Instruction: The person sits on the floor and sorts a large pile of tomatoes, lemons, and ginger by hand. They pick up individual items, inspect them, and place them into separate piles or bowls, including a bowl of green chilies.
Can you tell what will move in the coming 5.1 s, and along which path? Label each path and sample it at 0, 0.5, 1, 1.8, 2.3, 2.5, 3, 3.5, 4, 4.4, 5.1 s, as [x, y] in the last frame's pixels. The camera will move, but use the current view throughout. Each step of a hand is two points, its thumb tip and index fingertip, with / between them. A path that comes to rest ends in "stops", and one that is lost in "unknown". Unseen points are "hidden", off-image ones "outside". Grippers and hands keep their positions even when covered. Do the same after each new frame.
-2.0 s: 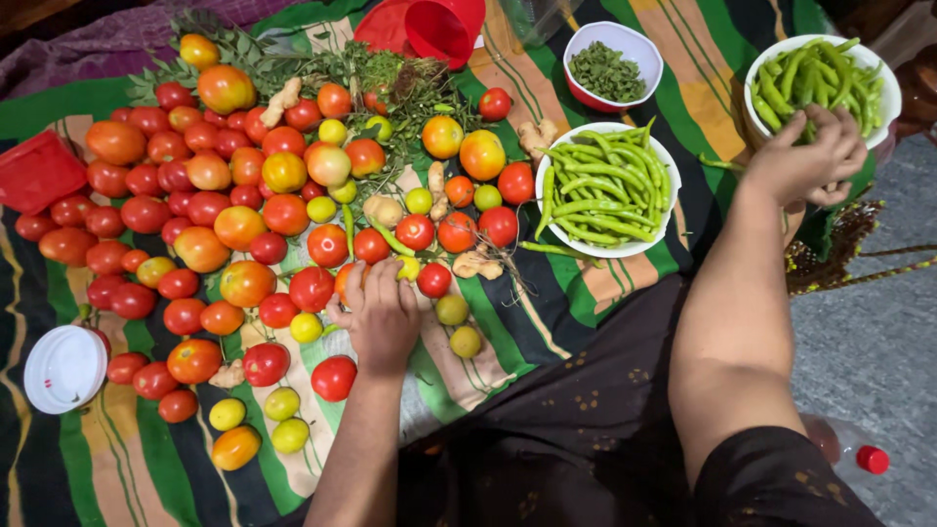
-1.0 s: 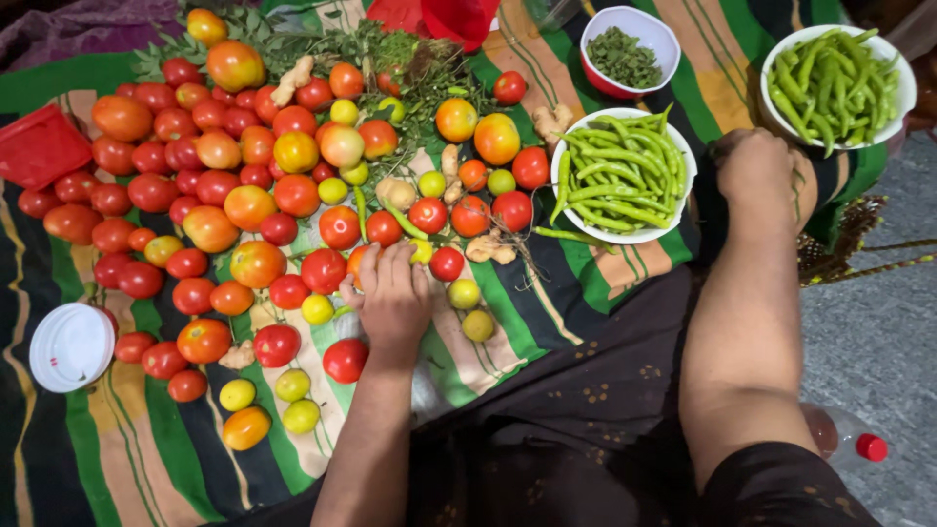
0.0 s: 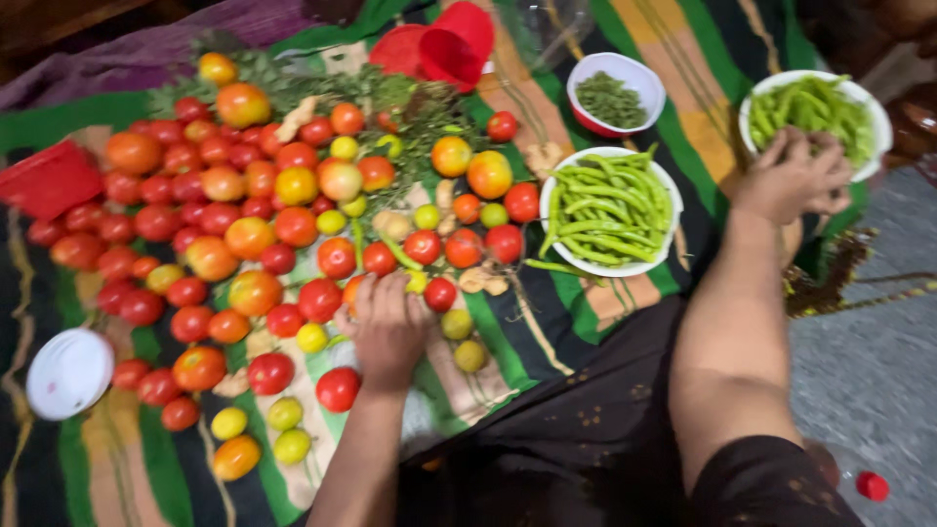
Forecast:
light green chili: [401, 255] [401, 255] [401, 255] [399, 249] [407, 229] [501, 117] [867, 136] [873, 124] hidden hidden hidden
right hand: [779, 144]/[789, 134] [677, 142]/[689, 125] [408, 282]/[404, 258] [409, 274]/[416, 260] [433, 246]/[436, 234] [531, 155]/[542, 149] [848, 158]/[855, 162] [889, 140]/[889, 141] [883, 117]/[889, 104] [457, 175]/[448, 171] [389, 261]/[362, 250]

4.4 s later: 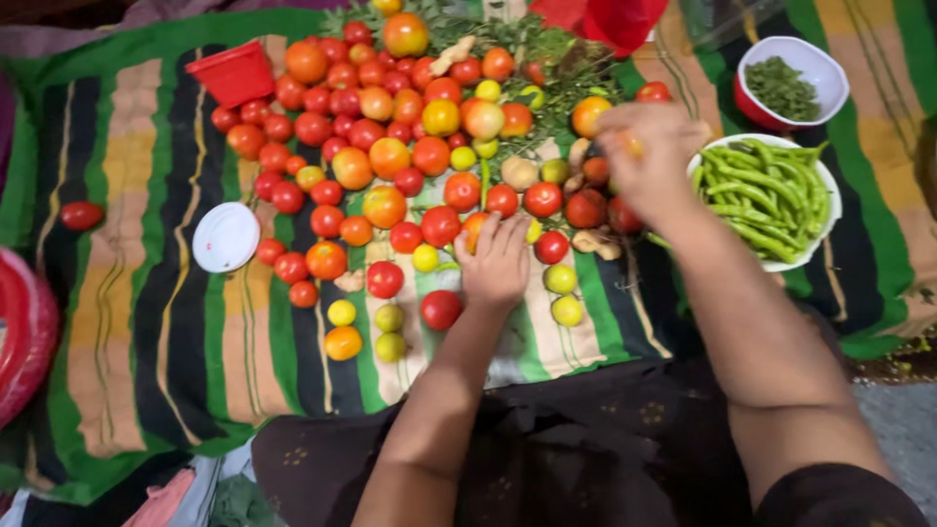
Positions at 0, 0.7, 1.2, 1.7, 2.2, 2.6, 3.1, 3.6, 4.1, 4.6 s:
straight green chili: [485, 181] [485, 181] [485, 181] [523, 164] outside outside hidden hidden hidden hidden
left hand: [523, 246]/[524, 219] [518, 242]/[518, 233] [518, 244]/[518, 227] [515, 246]/[517, 230] [512, 244]/[513, 228] [518, 240]/[518, 223] [516, 239]/[518, 227] [512, 244]/[516, 233] [436, 224]/[438, 206] [449, 246]/[447, 245]
right hand: [615, 138]/[607, 132] [512, 213]/[489, 196] [525, 204]/[501, 188] [560, 172]/[549, 161] outside outside outside [915, 65]/outside [568, 230]/[561, 205] [566, 243]/[553, 228]

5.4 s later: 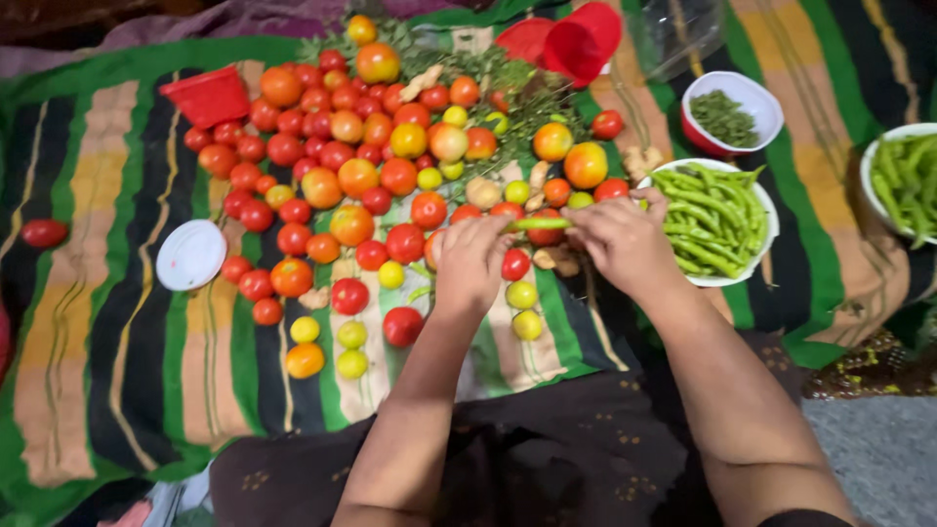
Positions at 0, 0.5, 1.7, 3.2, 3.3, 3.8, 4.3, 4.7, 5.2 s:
long curved green chili: [539, 224] outside hidden hidden hidden hidden hidden hidden hidden
curved green chili: [430, 278] [430, 278] [430, 278] [453, 262] [475, 257] [543, 233] [929, 210] hidden hidden
left hand: [506, 243]/[504, 221] [514, 233]/[514, 213] [512, 239]/[514, 223] [431, 268]/[429, 256] [452, 267]/[452, 253] [515, 234]/[519, 225] [517, 247]/[516, 223] stops
right hand: [575, 235]/[568, 219] outside outside [525, 282]/[517, 262] [523, 282]/[519, 250] [573, 239]/[571, 226] [908, 187]/[927, 180] outside outside

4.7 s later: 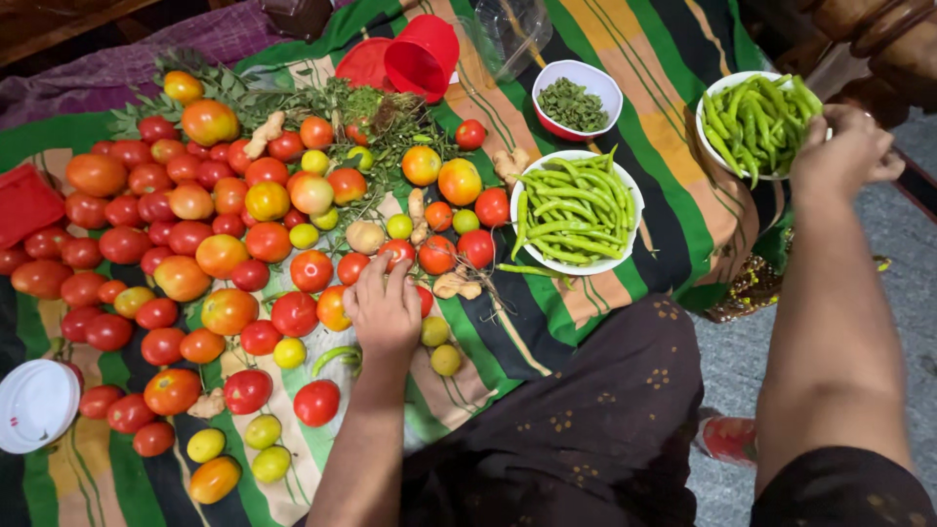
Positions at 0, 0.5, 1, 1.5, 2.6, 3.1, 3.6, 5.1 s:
hooked green chili: [335, 354] [335, 354] [341, 353] [345, 352] [711, 136] [785, 160] hidden hidden
short green chili: hidden hidden hidden [354, 364] [354, 364] [354, 364] [354, 364] [484, 284]
left hand: [409, 282]/[404, 260] [406, 283]/[402, 264] [358, 293]/[348, 281] [326, 354]/[325, 352] [417, 282]/[409, 257] [414, 283]/[410, 266] [415, 280]/[401, 258] [460, 292]/[466, 299]
right hand: [818, 127]/[821, 118] [786, 123]/[789, 103] [459, 250]/[457, 243] [453, 291]/[450, 287] [716, 161]/[736, 151] [816, 181]/[811, 173] [753, 168]/[765, 148] [496, 278]/[490, 271]

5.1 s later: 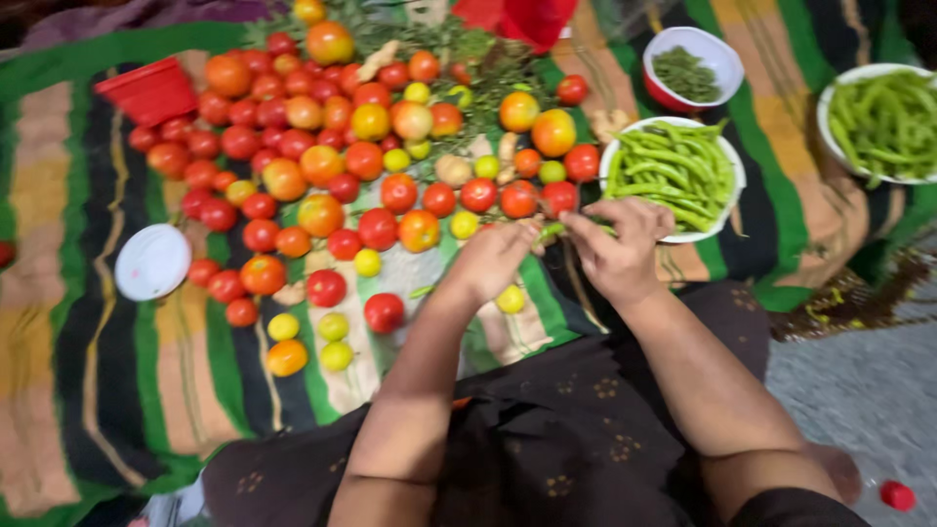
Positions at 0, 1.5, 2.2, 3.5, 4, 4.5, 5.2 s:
short green chili: [559, 228] outside hidden hidden hidden hidden hidden
thin green chili: [420, 291] [420, 291] [420, 291] [624, 156] outside hidden hidden
left hand: [533, 233]/[536, 244] [492, 215]/[496, 191] [428, 259]/[428, 248] [494, 184]/[486, 164] [487, 199]/[491, 188] stops
right hand: [571, 227]/[569, 216] outside [521, 228]/[518, 219] [644, 168]/[653, 164] outside outside [585, 220]/[592, 215]

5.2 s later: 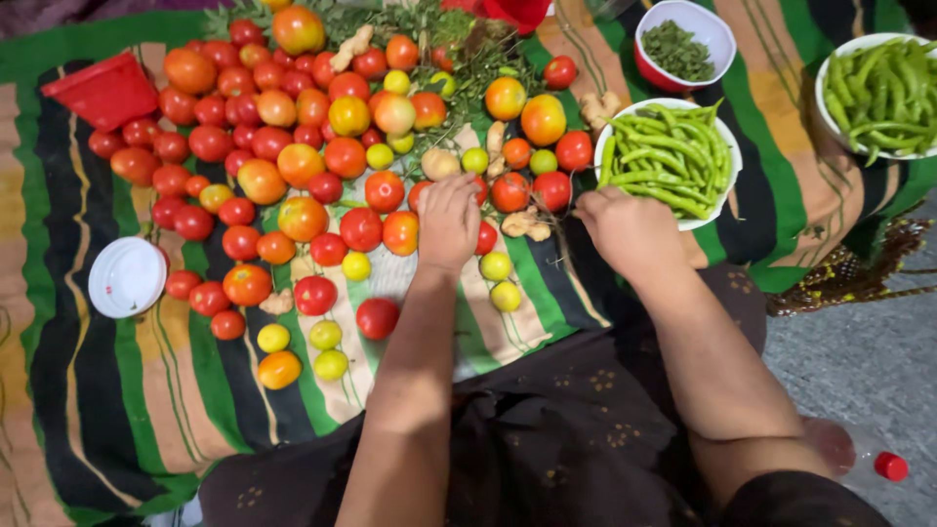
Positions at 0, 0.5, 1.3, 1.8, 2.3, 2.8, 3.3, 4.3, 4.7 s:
right hand: [582, 216]/[589, 211] [577, 236]/[571, 222] outside outside outside outside [530, 207]/[535, 189] [741, 150]/[737, 157] [741, 151]/[743, 157]

